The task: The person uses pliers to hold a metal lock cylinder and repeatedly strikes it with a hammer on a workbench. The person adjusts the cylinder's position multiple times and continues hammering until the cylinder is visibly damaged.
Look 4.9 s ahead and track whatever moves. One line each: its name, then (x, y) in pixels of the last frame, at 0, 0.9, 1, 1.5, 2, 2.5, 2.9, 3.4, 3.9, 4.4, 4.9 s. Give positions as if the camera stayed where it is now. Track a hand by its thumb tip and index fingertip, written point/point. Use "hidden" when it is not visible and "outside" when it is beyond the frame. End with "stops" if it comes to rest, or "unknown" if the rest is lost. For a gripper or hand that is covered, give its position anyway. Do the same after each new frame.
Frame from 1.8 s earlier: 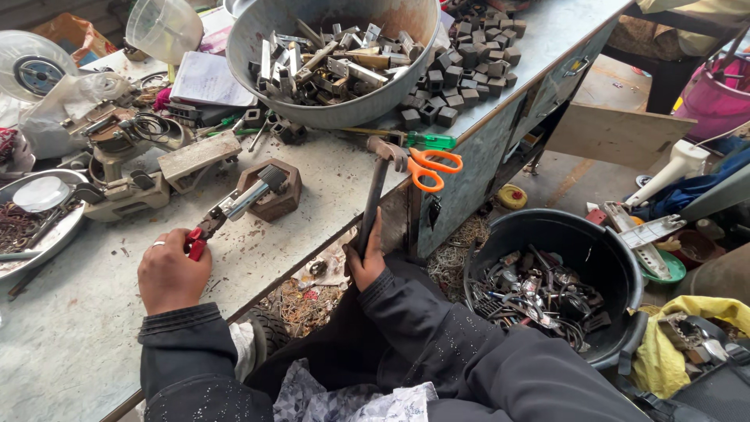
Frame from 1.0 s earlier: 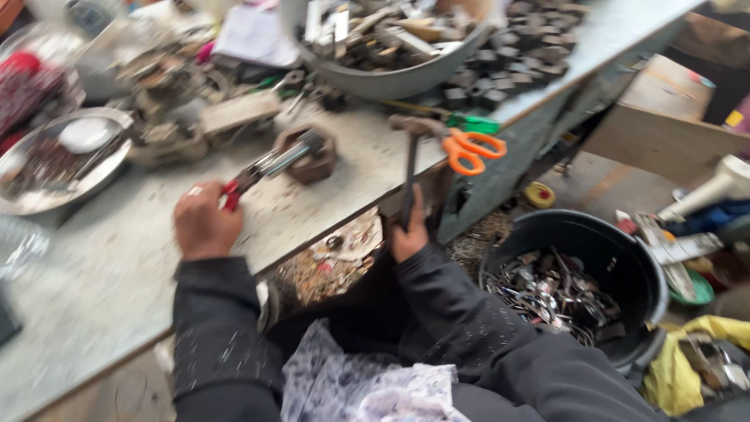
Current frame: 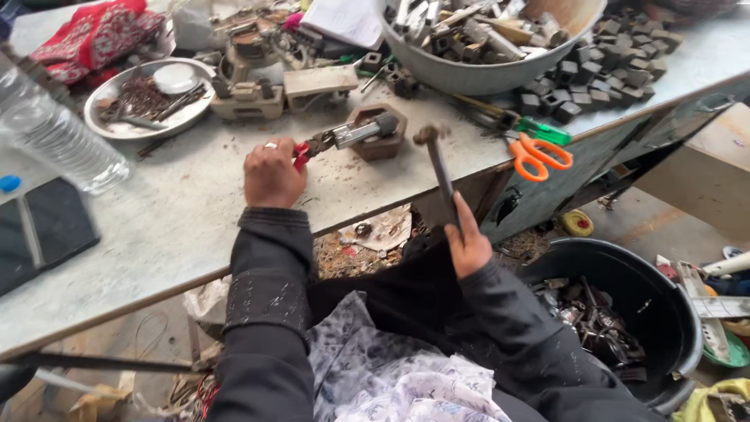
claw hammer with dark handle: (442, 173) (401, 192) (357, 222) (414, 130) (440, 138) (456, 163) (456, 163) (455, 179) (466, 176) outside outside
silver metal lock cylinder with dark end: (363, 131) (355, 129) (359, 126) (354, 130) (352, 128) (349, 127) (349, 128) (350, 132) (349, 129) (349, 133) (340, 121)
right hand: (448, 225)/(460, 191) (430, 249)/(427, 215) (421, 269)/(401, 244) (449, 208)/(438, 171) (451, 195)/(459, 162) (454, 213)/(468, 177) (453, 214)/(471, 178) (447, 228)/(467, 195) (458, 228)/(481, 193) outside outside

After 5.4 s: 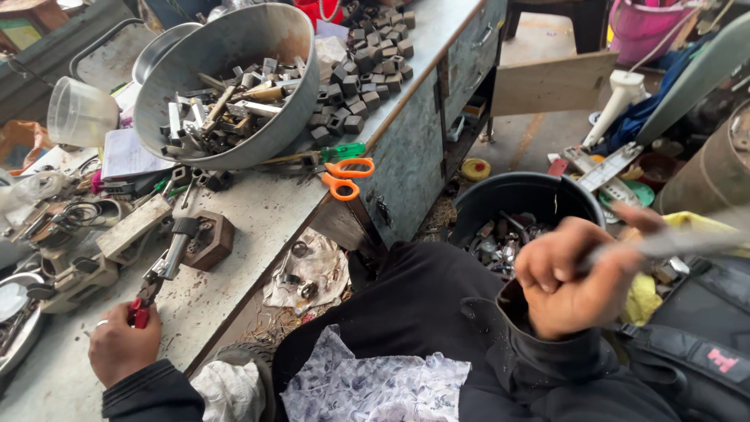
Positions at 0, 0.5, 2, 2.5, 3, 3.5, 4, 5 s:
claw hammer with dark handle: (691, 244) (353, 217) (326, 280) (323, 276) (325, 294) (283, 292) (201, 200) (194, 219)
red-handled pliers: (145, 300) (139, 305) (137, 305) (132, 303) (143, 284) (154, 291) (155, 286) (160, 280)
silver metal lock cylinder with dark end: (176, 249) (173, 254) (171, 254) (166, 251) (178, 236) (189, 242) (188, 238) (192, 238)
left hand: (149, 308)/(132, 314) (145, 314)/(127, 319) (144, 315)/(126, 323) (143, 312)/(123, 321) (146, 295)/(133, 300) (152, 305)/(139, 307) (152, 296)/(139, 300) (157, 297)/(146, 295)
right hand: (640, 257)/(625, 197) (364, 265)/(365, 250) (360, 293)/(355, 279) (358, 297)/(357, 278) (363, 305)/(358, 286) (319, 311)/(296, 284) (248, 226)/(212, 210) (248, 242)/(225, 217)

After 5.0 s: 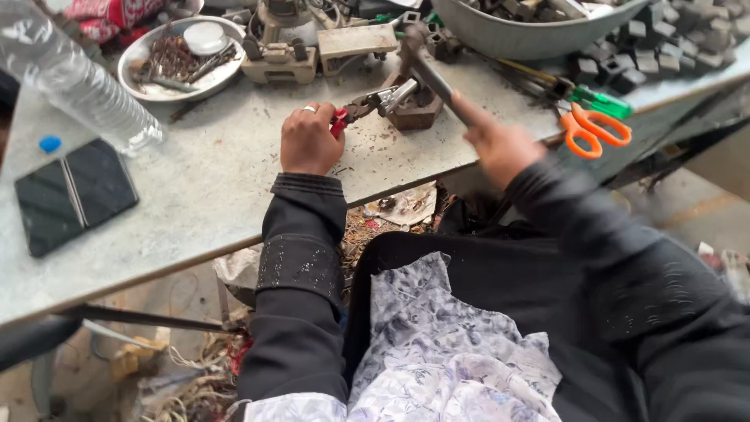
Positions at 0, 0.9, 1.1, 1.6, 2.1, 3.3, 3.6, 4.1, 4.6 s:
claw hammer with dark handle: (434, 80) (532, 199) (538, 218) (515, 199) (432, 156) (437, 73) (689, 0) outside (533, 86)
red-handled pliers: (348, 115) (344, 110) (335, 121) (331, 125) (346, 129) (334, 115) (339, 119) (335, 122) (332, 124)
silver metal lock cylinder with dark end: (398, 95) (395, 91) (388, 99) (373, 96) (392, 95) (387, 80) (395, 83) stops
left hand: (335, 129)/(330, 120) (335, 120)/(325, 116) (329, 134)/(318, 129) (327, 134)/(314, 136) (337, 148)/(325, 141) (317, 134)/(315, 134) (326, 141)/(319, 137) (321, 140)/(315, 138) (320, 147)/(313, 137)
right hand: (464, 136)/(459, 96) (533, 252)/(542, 226) (545, 268)/(563, 235) (523, 254)/(532, 221) (483, 209)/(464, 175) (470, 129)/(466, 84) (600, 91)/(603, 87) (575, 71)/(585, 23) (535, 155)/(548, 110)

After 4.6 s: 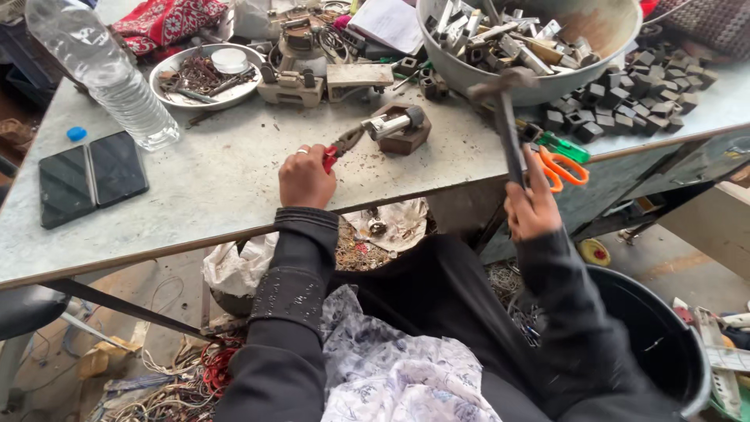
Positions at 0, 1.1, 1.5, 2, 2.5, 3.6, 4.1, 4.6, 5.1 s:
claw hammer with dark handle: (510, 135) (512, 201) (487, 188) (460, 119) (455, 96) (560, 114) (454, 130) (449, 143) (449, 143)
red-handled pliers: (339, 148) (359, 90) (357, 104) (357, 106) (357, 112) (355, 110) (341, 101) (334, 99) (344, 99)
silver metal lock cylinder with dark end: (393, 123) (407, 99) (402, 104) (396, 105) (395, 107) (364, 165) (364, 165) (349, 180) (434, 124)
left hand: (326, 165)/(321, 156) (345, 101)/(348, 88) (348, 118)/(351, 93) (346, 117)/(351, 92) (346, 120)/(351, 93) (343, 120)/(346, 104) (343, 112)/(335, 101) (343, 110)/(323, 100) (350, 109)/(334, 99)
right hand: (509, 192)/(521, 156) (510, 254)/(522, 221) (506, 234)/(511, 201) (479, 170)/(481, 133) (482, 164)/(482, 137) (503, 165)/(526, 129) (470, 166)/(469, 142) (379, 184)/(358, 164) (444, 143)/(436, 135)

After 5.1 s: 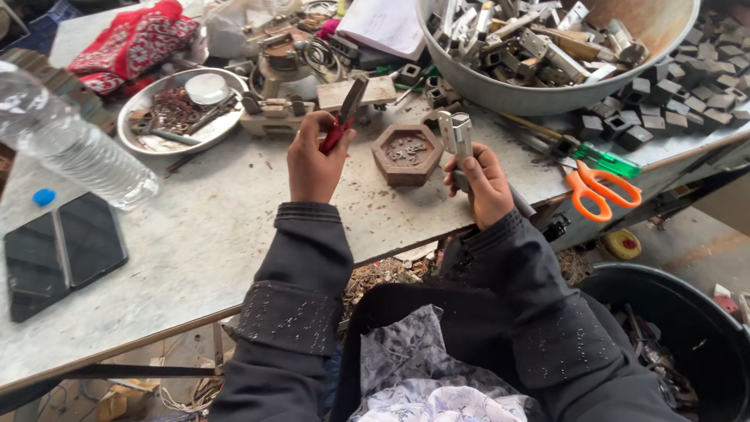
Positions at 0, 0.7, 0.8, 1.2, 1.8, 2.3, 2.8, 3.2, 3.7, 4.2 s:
red-handled pliers: (343, 121) (368, 142) (371, 142) (376, 147) (371, 161) (365, 154) (361, 156) (353, 158) (351, 161) (365, 153)
silver metal lock cylinder with dark end: (458, 143) (442, 155) (445, 155) (439, 166) (426, 170) (436, 164) (432, 165) (430, 165) (426, 167) (426, 170)
left hand: (353, 132)/(331, 122) (364, 155)/(355, 141) (362, 154)/(354, 142) (363, 157)/(357, 143) (362, 171)/(355, 148) (366, 164)/(355, 150) (364, 171)/(352, 132) (351, 173)/(348, 139) (347, 178)/(341, 162) (363, 171)/(354, 158)
right hand: (469, 160)/(457, 149) (444, 175)/(458, 155) (446, 175)/(462, 156) (445, 180)/(453, 163) (434, 184)/(440, 166) (439, 184)/(444, 161) (434, 184)/(437, 161) (433, 185)/(436, 160) (433, 187)/(437, 164) (436, 187)/(439, 165)

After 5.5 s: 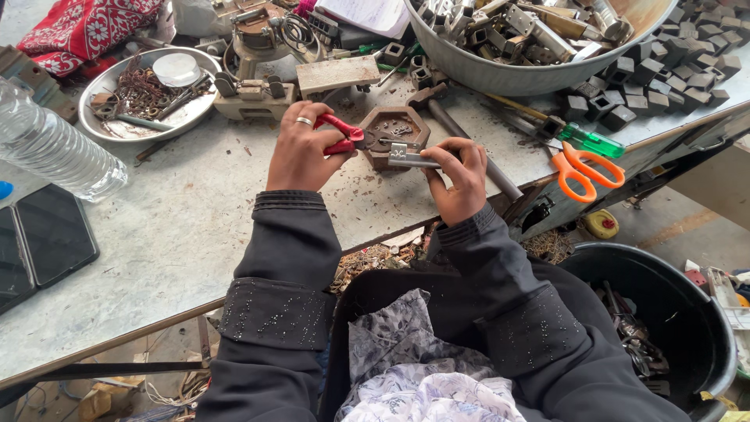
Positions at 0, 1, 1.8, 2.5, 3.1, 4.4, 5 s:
red-handled pliers: (357, 138) (342, 136) (333, 133) (345, 144) (331, 141) (338, 169) (336, 174)
silver metal lock cylinder with dark end: (414, 158) (402, 135) (389, 118) (393, 114) (377, 100) (389, 139) (393, 141)
rusty hexagonal iron weight: (393, 135) (393, 135) (410, 143) (412, 139) (413, 137) (415, 153) (418, 161)
left hand: (350, 155)/(341, 141) (337, 145)/(321, 130) (329, 143)/(307, 137) (337, 166)/(317, 155) (338, 158)/(311, 158) (352, 179)/(322, 171) (351, 180)/(317, 180)
right hand: (425, 170)/(424, 154) (438, 157)/(481, 113) (433, 162)/(442, 133) (426, 164)/(430, 141) (418, 167)/(437, 117) (407, 172)/(427, 144) (414, 175)/(440, 135)

